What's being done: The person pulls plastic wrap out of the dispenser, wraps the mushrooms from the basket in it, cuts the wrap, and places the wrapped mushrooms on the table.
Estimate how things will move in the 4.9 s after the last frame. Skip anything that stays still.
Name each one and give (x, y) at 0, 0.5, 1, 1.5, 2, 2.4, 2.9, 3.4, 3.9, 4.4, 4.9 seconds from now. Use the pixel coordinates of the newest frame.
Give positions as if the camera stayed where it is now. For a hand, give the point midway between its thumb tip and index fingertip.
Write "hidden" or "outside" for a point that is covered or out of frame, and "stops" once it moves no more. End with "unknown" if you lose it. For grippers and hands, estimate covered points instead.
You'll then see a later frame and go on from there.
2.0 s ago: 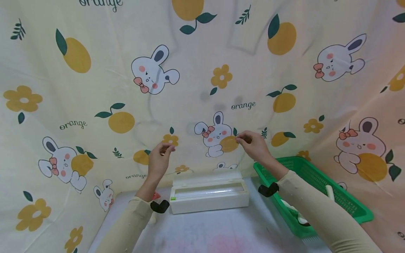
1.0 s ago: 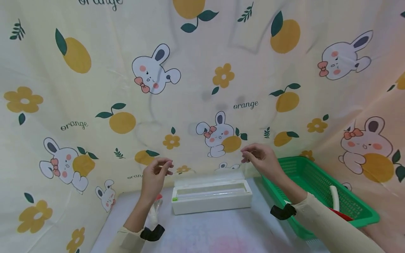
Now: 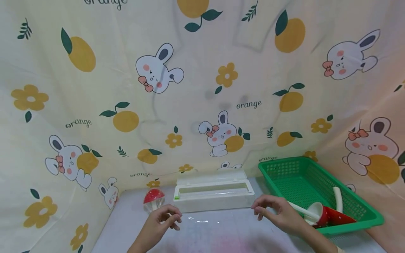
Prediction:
red-capped toy mushroom with white stem: (319, 215) (319, 215) (319, 215) (319, 215) (319, 215) (319, 215) (319, 215) (319, 215) (323, 213) (321, 212) (322, 206)
sheet of clear plastic wrap: (215, 210) (217, 224) (217, 227) (218, 230) stops
left hand: (184, 214) (189, 241) outside outside outside stops
right hand: (258, 208) (260, 231) outside outside (264, 249) (277, 223) (301, 197) (316, 202) (324, 206) (321, 209) (319, 204)

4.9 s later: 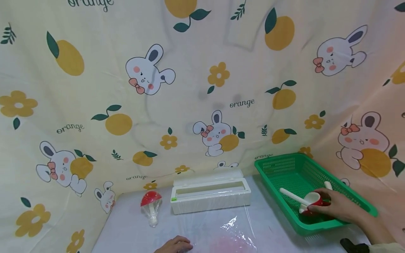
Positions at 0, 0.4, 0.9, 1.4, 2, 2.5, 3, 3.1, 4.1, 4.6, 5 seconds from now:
red-capped toy mushroom with white stem: (311, 203) (306, 191) (284, 185) (257, 198) (232, 216) (220, 225) (218, 227) stops
sheet of clear plastic wrap: (218, 229) (218, 229) (218, 229) (218, 229) (218, 229) (218, 229) (209, 237) (208, 237) (208, 230) (209, 232) (216, 230)
left hand: outside outside outside outside outside outside outside outside (196, 219) (200, 230) (201, 230)
right hand: (314, 200) (313, 188) (293, 183) (265, 196) (240, 213) (227, 221) (224, 223) (223, 223) (225, 223) (227, 220) (243, 243)

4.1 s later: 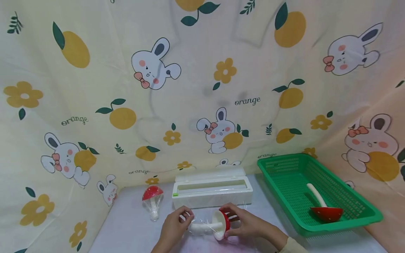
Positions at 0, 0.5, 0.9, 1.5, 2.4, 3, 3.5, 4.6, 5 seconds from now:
red-capped toy mushroom with white stem: (219, 225) (218, 224) (218, 223) (218, 221) (218, 220) (217, 218) (215, 209) (214, 198) (215, 194)
sheet of clear plastic wrap: (211, 228) (211, 229) (218, 228) (219, 225) (212, 220) (211, 219) (207, 210) (205, 200) (205, 198)
left hand: (198, 216) (201, 226) (202, 227) (204, 227) (204, 225) (202, 223) (200, 210) (198, 197) (199, 198)
right hand: (226, 221) (228, 218) (243, 241) (248, 234) (232, 206) (227, 208) (224, 207) (220, 197) (221, 193)

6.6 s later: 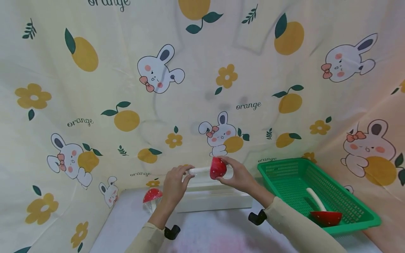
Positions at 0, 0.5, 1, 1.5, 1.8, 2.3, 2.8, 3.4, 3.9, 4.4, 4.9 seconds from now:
red-capped toy mushroom with white stem: (215, 169) (215, 163) (216, 161) (215, 179) (216, 188) (216, 194) (218, 195) (217, 191) (218, 189) (218, 184) (217, 180)
sheet of clear plastic wrap: (206, 175) (205, 172) (205, 170) (205, 183) (206, 189) (206, 194) (208, 194) (208, 191) (208, 189) (208, 185) (208, 181)
left hand: (198, 171) (198, 167) (198, 166) (198, 178) (199, 187) (201, 192) (202, 191) (201, 189) (202, 190) (201, 184) (200, 179)
right hand: (220, 169) (220, 163) (221, 162) (221, 178) (223, 186) (224, 191) (225, 189) (224, 192) (225, 190) (225, 185) (224, 181)

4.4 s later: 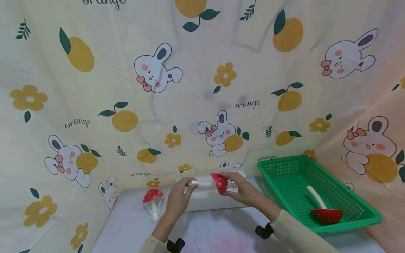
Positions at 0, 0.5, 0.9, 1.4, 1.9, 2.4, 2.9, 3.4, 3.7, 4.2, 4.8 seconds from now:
red-capped toy mushroom with white stem: (218, 183) (216, 180) (215, 178) (217, 194) (217, 207) (217, 213) (215, 214) (213, 214) stops
sheet of clear plastic wrap: (208, 184) (207, 181) (206, 180) (208, 194) (207, 206) (209, 214) (209, 216) (207, 216) stops
left hand: (201, 184) (200, 179) (199, 177) (201, 193) (204, 206) (205, 217) (203, 221) (190, 214) (181, 202) (185, 194) (185, 193)
right hand: (224, 185) (224, 180) (224, 179) (226, 196) (227, 209) (227, 212) (224, 213) (222, 211) (222, 205) (219, 197) (211, 187)

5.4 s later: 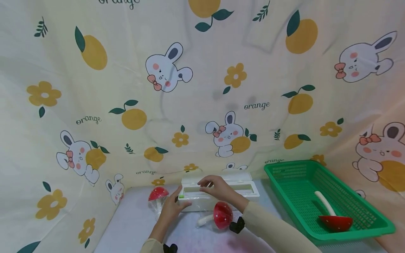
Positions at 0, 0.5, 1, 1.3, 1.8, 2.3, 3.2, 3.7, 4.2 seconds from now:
small green slide cutter: (181, 197) (181, 197) (182, 196) (181, 197) (181, 197) (181, 197) (191, 197) (218, 194) hidden
right hand: (203, 187) (193, 191) (188, 194) (187, 195) (187, 196) (187, 196) (197, 196) (223, 195) unknown

